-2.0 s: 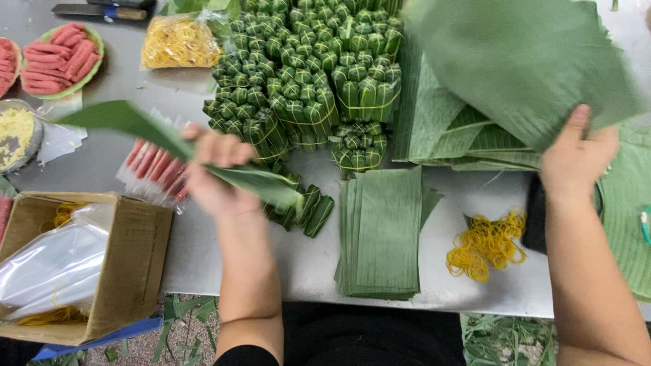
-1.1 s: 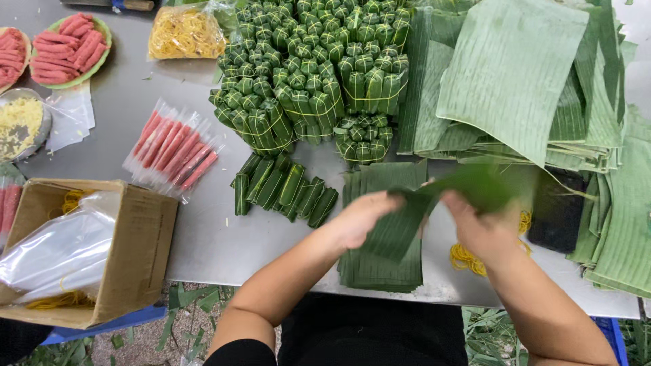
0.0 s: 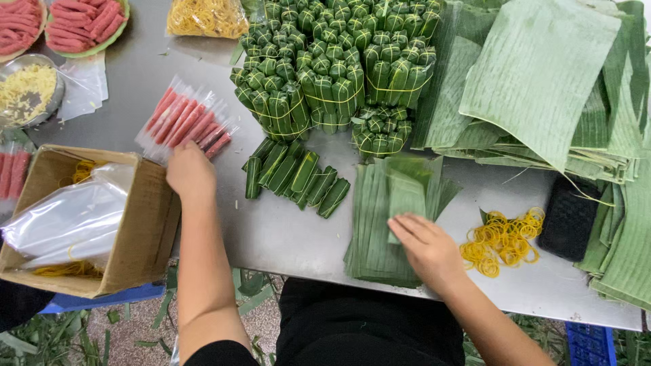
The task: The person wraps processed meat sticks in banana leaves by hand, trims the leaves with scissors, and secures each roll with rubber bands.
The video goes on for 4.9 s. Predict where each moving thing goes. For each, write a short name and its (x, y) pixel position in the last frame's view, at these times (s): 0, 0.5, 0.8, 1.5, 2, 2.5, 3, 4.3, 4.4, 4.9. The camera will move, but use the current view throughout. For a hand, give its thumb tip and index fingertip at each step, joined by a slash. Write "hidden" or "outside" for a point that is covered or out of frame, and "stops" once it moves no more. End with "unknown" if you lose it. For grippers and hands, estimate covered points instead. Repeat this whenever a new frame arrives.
plastic-wrapped pink meat stick: hidden hidden hidden (195, 115) (383, 208) (406, 229) hidden hidden hidden hidden
cut banana leaf wrapper: (392, 222) (392, 222) (392, 222) (392, 222) (392, 222) (392, 222) (392, 222) (392, 222) (392, 222) (405, 230)
left hand: (200, 150)/(197, 147) (210, 150)/(200, 144) (205, 134)/(196, 129) (204, 116)/(192, 109) (369, 196)/(389, 200) (392, 226)/(383, 228) (408, 225)/(407, 217) (406, 228)/(401, 220) (408, 223)/(401, 216) (402, 245)/(402, 228)
right hand: (407, 239)/(392, 219) (378, 252)/(380, 229) (381, 253)/(383, 230) (382, 253)/(384, 229) (420, 227)/(412, 237) (423, 237)/(431, 240) (419, 231)/(417, 216) (418, 233)/(421, 222) (419, 235)/(424, 216) (411, 246)/(412, 231)

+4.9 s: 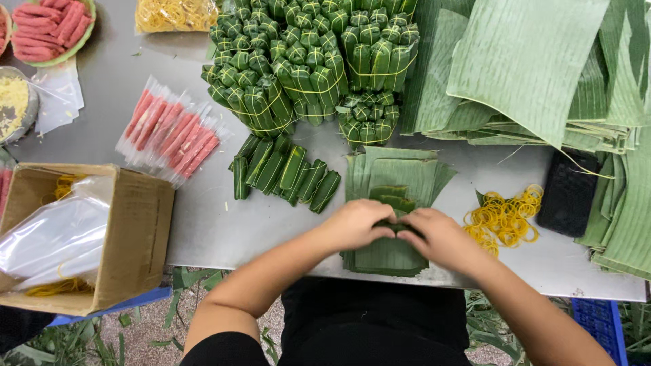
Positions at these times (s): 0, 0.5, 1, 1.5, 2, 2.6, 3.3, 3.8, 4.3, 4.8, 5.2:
cut banana leaf wrapper: (395, 222) (389, 202) (391, 177) (398, 173) (394, 191) (396, 176) (399, 204) (411, 222) (421, 232) (409, 235) (405, 231)
left hand: (392, 238)/(391, 221) (386, 218)/(384, 202) (387, 187)/(387, 172) (400, 181)/(405, 155) (393, 194)/(409, 169) (394, 188)/(400, 156) (394, 193)/(409, 188) (396, 245)/(421, 188) (417, 265)/(420, 199) (403, 270)/(408, 204) (399, 262)/(406, 198)
right hand: (402, 238)/(402, 222) (395, 216)/(398, 200) (400, 192)/(397, 174) (411, 181)/(417, 152) (392, 224)/(402, 180) (399, 184)/(395, 158) (392, 201)/(391, 187) (426, 196)/(420, 194) (485, 190)/(482, 181) (533, 194)/(539, 193) (540, 201)/(542, 203)

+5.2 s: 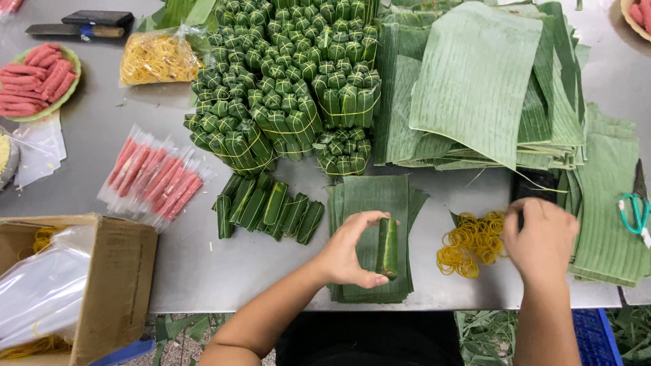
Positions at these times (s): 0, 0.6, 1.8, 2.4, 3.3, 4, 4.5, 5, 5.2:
cut banana leaf wrapper: (388, 248) (385, 253) (364, 215) (328, 260) hidden hidden hidden hidden hidden
bunch of leaf-wrapped rolls: (267, 208) (267, 208) (267, 208) (267, 208) (285, 198) (355, 221) (362, 221) (369, 215) (375, 220)
yellow rubber band: (508, 226) (398, 219) (361, 217) hidden hidden hidden hidden hidden hidden
left hand: (384, 279)/(387, 217) (375, 290)/(378, 222) (372, 249)/(349, 183) (318, 297)/(327, 227) (275, 197)/(255, 176) (368, 257)/(335, 206) (372, 255)/(343, 187) (383, 244)/(337, 187) (384, 264)/(344, 194)
right hand: (513, 212)/(515, 213) (405, 228)/(399, 231) (379, 243)/(361, 223) (356, 226)/(342, 225) (282, 203)/(288, 181) (366, 259)/(376, 172) (361, 264)/(392, 182) (370, 257)/(409, 176) (379, 259)/(409, 177)

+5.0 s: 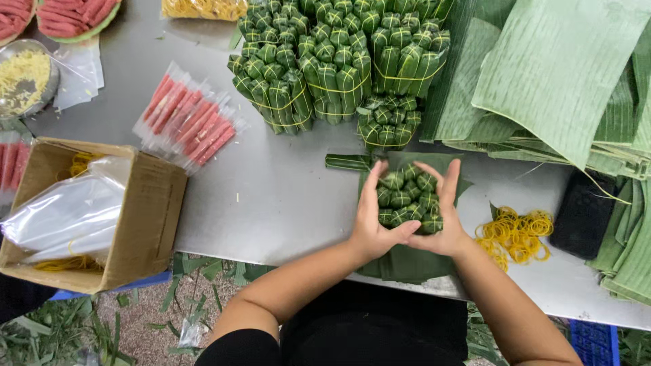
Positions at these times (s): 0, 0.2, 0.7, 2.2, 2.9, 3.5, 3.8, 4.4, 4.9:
bunch of leaf-wrapped rolls: (408, 200) (412, 207) (415, 207) (422, 219) (276, 295) (238, 292) (239, 287) (245, 294) (249, 292)
single leaf-wrapped roll: hidden hidden (407, 167) (416, 151) stops
left hand: (420, 233)/(378, 166) (415, 253)/(385, 175) (409, 259)/(388, 154) (416, 270)/(393, 168) (319, 309)/(263, 266) (286, 292)/(217, 287) (287, 288)/(218, 280) (291, 291)/(221, 284) (295, 295)/(224, 286)
right hand: (401, 243)/(459, 165) (408, 247)/(457, 166) (407, 249)/(457, 166) (412, 268)/(445, 178) (320, 312)/(262, 242) (406, 221)/(409, 206) unknown

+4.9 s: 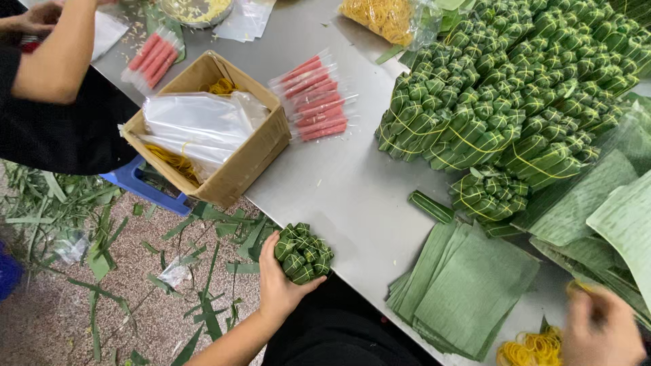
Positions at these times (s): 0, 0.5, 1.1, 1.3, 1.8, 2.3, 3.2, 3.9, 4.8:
large banana leaf sheet: (629, 226) (629, 226) (629, 226) (629, 226) (629, 226) (629, 226) (629, 226) (629, 226) outside
bunch of leaf-wrapped rolls: (303, 253) (311, 263) (310, 235) (307, 238) (302, 237) (328, 237) (440, 226) (526, 180) (550, 187)
yellow rubber band: (578, 288) (273, 229) (311, 247) (307, 252) (307, 250) hidden hidden hidden hidden
left hand: (322, 280)/(274, 235) (330, 279)/(276, 230) (327, 257)/(286, 223) (330, 254)/(287, 224) (324, 254)/(276, 234) (356, 259)/(303, 218) (424, 250)/(445, 198) (504, 202)/(514, 161) (537, 195)/(552, 140)
right hand: (563, 304)/(572, 304) (282, 227)/(278, 224) (340, 255)/(336, 258) (305, 216)/(303, 214) (305, 205)/(304, 205) (366, 236)/(351, 227) (423, 240)/(454, 198) (512, 181)/(548, 152) outside

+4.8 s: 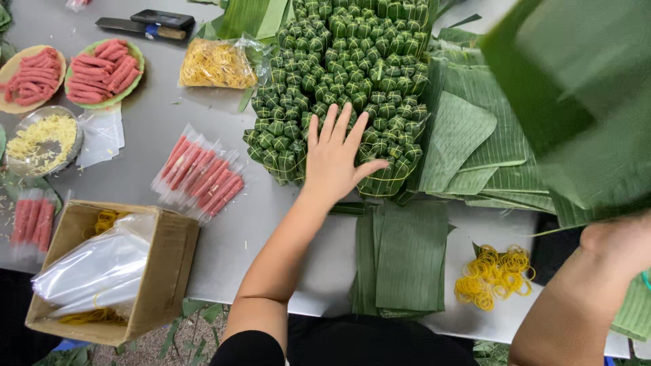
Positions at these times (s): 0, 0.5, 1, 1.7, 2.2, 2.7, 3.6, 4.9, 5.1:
large banana leaf sheet: (575, 97) (450, 153) (524, 189) (486, 208) (406, 96) (477, 126) (531, 151) stops
long banana leaf strip: hidden hidden (337, 161) (424, 269) (424, 269) (424, 269) (424, 269) (424, 269) hidden
pale banana leaf strip: hidden hidden hidden hidden (588, 192) outside (433, 262) (426, 284) (426, 284)
dark banana leaf piece: hidden hidden hidden hidden hidden hidden (308, 200) (458, 136) (477, 97)
left hand: (387, 167)/(367, 121) (421, 200)/(434, 194) (353, 185)/(377, 176) (430, 200)/(426, 195) (372, 102)/(358, 81) (460, 126)/(456, 101) (308, 207)/(326, 193) (431, 121)/(455, 129) (505, 125)/(493, 114)
right hand: (621, 181)/(615, 158) (489, 228)/(484, 211) (470, 223)/(461, 229) (499, 238)/(517, 225) (596, 227)/(598, 219) outside (445, 282)/(445, 271) (463, 199)/(466, 185) (480, 193)/(476, 187)

